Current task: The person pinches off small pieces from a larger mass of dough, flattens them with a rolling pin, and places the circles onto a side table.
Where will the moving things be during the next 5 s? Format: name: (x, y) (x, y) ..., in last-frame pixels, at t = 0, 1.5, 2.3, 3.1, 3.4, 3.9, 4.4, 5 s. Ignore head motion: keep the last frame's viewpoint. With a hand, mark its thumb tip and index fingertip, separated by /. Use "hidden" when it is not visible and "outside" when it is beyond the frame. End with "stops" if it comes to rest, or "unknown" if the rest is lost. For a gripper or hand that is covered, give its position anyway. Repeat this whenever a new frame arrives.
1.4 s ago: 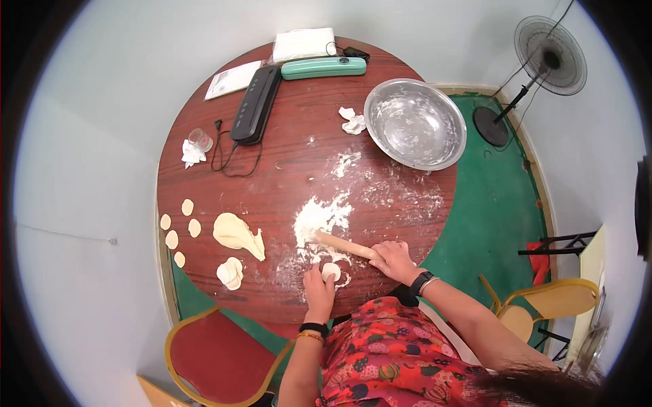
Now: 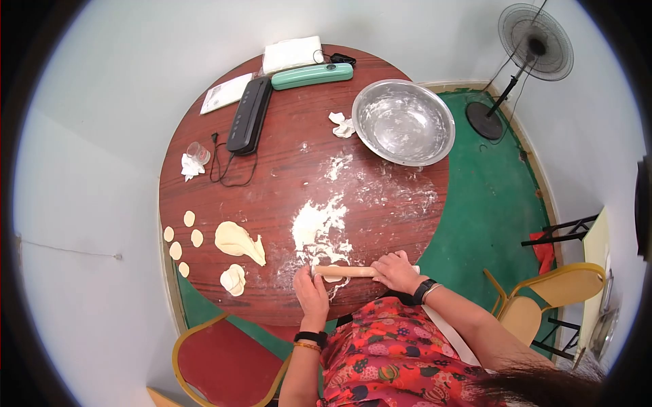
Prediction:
wooden rolling pin: (365, 272) (361, 257) (364, 249) (366, 271) (365, 260) (367, 265) (363, 251) (369, 242)
left hand: (318, 278)/(308, 265) (319, 256)/(300, 242) (333, 269)/(328, 261) (328, 270)/(316, 254) (324, 247)/(310, 231) (325, 261)/(311, 245) (313, 248)/(293, 236) (334, 269)/(321, 265)
right hand: (375, 279)/(373, 267) (369, 264)/(367, 246) (375, 262)/(377, 252) (377, 276)/(370, 259) (373, 256)/(368, 239) (372, 272)/(371, 247) (365, 251)/(362, 230) (372, 253)/(372, 239)

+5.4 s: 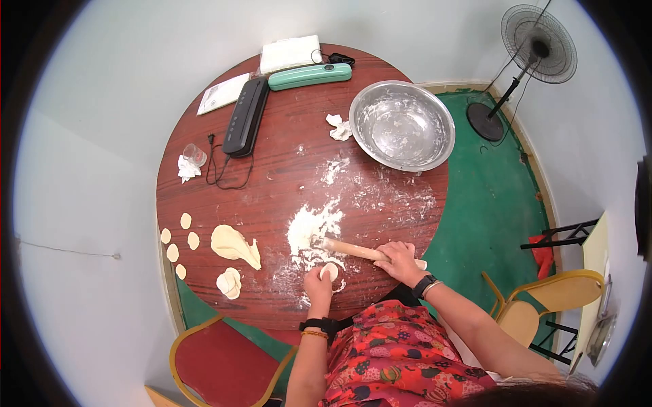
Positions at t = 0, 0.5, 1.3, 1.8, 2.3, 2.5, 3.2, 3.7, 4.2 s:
wooden rolling pin: (374, 254) (371, 261) (363, 285) (359, 268) (363, 261) (365, 259) (359, 271) (357, 260) (363, 264)
left hand: (326, 272)/(323, 270) (337, 289)/(327, 279) (323, 289)/(310, 272) (317, 258)/(300, 241) (332, 295)/(330, 287) (337, 297)/(332, 287) (323, 279)/(309, 261) (322, 285)/(317, 269) (338, 295)/(330, 284)
right hand: (376, 265)/(377, 251) (373, 270)/(374, 258) (368, 292)/(361, 275) (361, 264)/(360, 246) (362, 268)/(360, 255) (366, 268)/(364, 255) (360, 273)/(353, 255) (356, 268)/(351, 254) (361, 272)/(357, 259)

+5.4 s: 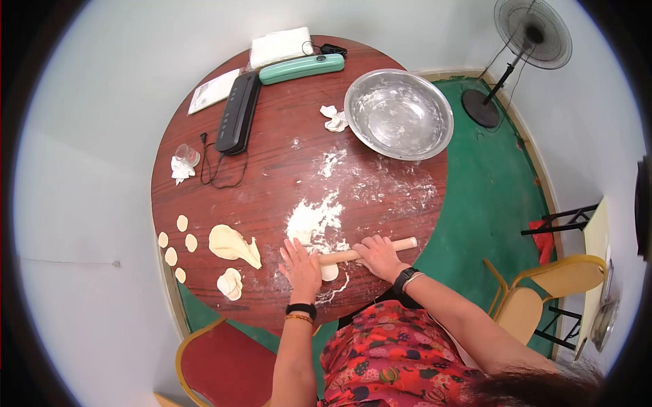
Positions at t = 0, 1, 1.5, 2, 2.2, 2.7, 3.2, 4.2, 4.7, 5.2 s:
wooden rolling pin: (361, 253) (372, 250) (374, 248) (374, 249) (373, 249) (373, 249) (373, 248) (386, 246) (384, 236) (381, 234)
flat dough circle: (328, 270) (332, 276) (316, 275) (227, 282) stops
red padded chair with yellow frame: (230, 363) (230, 363) (230, 363) (230, 363) (230, 363) (230, 363) (248, 363) (351, 400) (357, 390) (357, 386)
left hand: (315, 254)/(295, 240) (326, 276)/(321, 271) (308, 274)/(307, 271) (223, 286)/(217, 283) (222, 306)/(212, 303) (229, 400)/outside outside outside outside unknown
right hand: (359, 259)/(354, 246) (370, 257)/(368, 244) (370, 257)/(368, 242) (371, 256)/(369, 242) (371, 256)/(369, 243) (372, 255)/(369, 240) (373, 255)/(369, 240) (390, 252)/(386, 238) (388, 243)/(383, 228) unknown

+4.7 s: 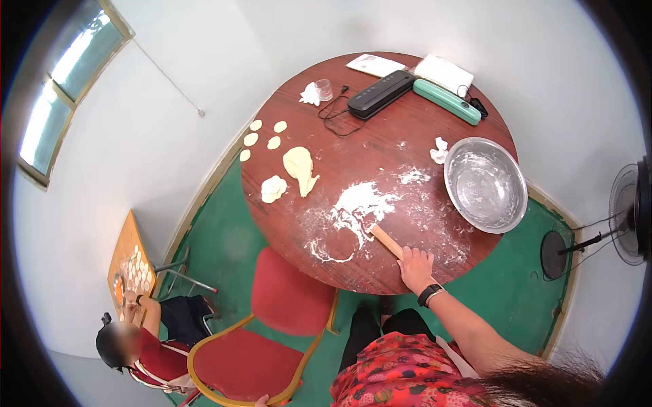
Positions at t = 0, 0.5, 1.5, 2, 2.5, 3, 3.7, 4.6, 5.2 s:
wooden rolling pin: (401, 254) (401, 251) (401, 244) (402, 245) (399, 244) (397, 243) (392, 243) stops
red padded chair with yellow frame: (267, 341) (272, 337) (284, 330) (279, 323) (289, 281) stops

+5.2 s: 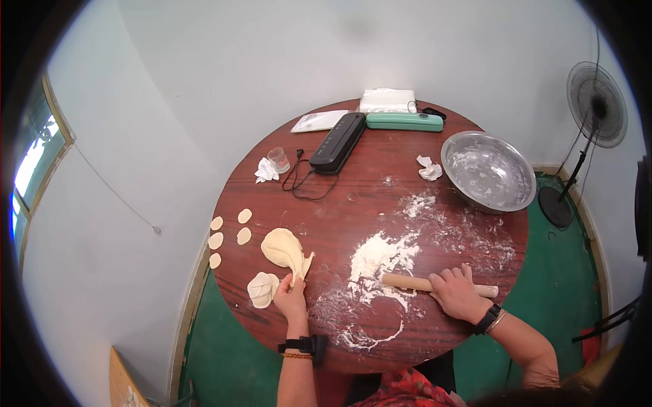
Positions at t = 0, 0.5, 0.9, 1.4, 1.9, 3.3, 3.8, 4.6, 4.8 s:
small lump of dough: hidden hidden hidden (338, 318) (359, 322) (361, 273) (362, 278) (380, 308) (379, 305)
left hand: (299, 279)/(293, 275) (311, 288)/(309, 285) (323, 297)/(321, 294) (342, 321)/(338, 316) (349, 313)/(357, 306) (360, 268)/(357, 259) (358, 280)/(358, 271) (379, 310)/(377, 302) (375, 312)/(376, 298)
right hand: (433, 293)/(432, 278) (433, 294)/(433, 278) (433, 294)/(433, 278) (433, 295)/(433, 277) (435, 301)/(436, 278) (442, 305)/(443, 285) (445, 300)/(446, 281) (442, 302)/(444, 288) (442, 303)/(443, 289)

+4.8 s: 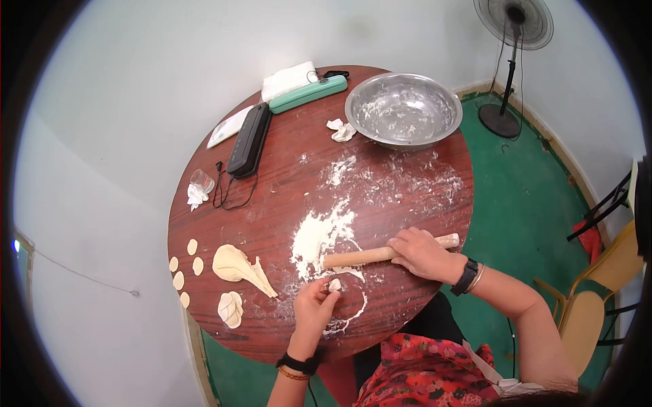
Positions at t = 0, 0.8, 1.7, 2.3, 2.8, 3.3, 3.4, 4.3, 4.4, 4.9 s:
small lump of dough: (334, 285) (340, 286) (338, 284) (340, 286) (337, 300) (338, 301) (337, 302) (327, 323) stops
left hand: (333, 293)/(328, 279) (341, 293)/(338, 283) (337, 290)/(336, 287) (341, 289)/(340, 279) (338, 305)/(333, 305) (342, 304)/(341, 292) (341, 305)/(339, 294) (333, 324)/(326, 321) (336, 316)/(329, 319) (331, 323)/(325, 320)

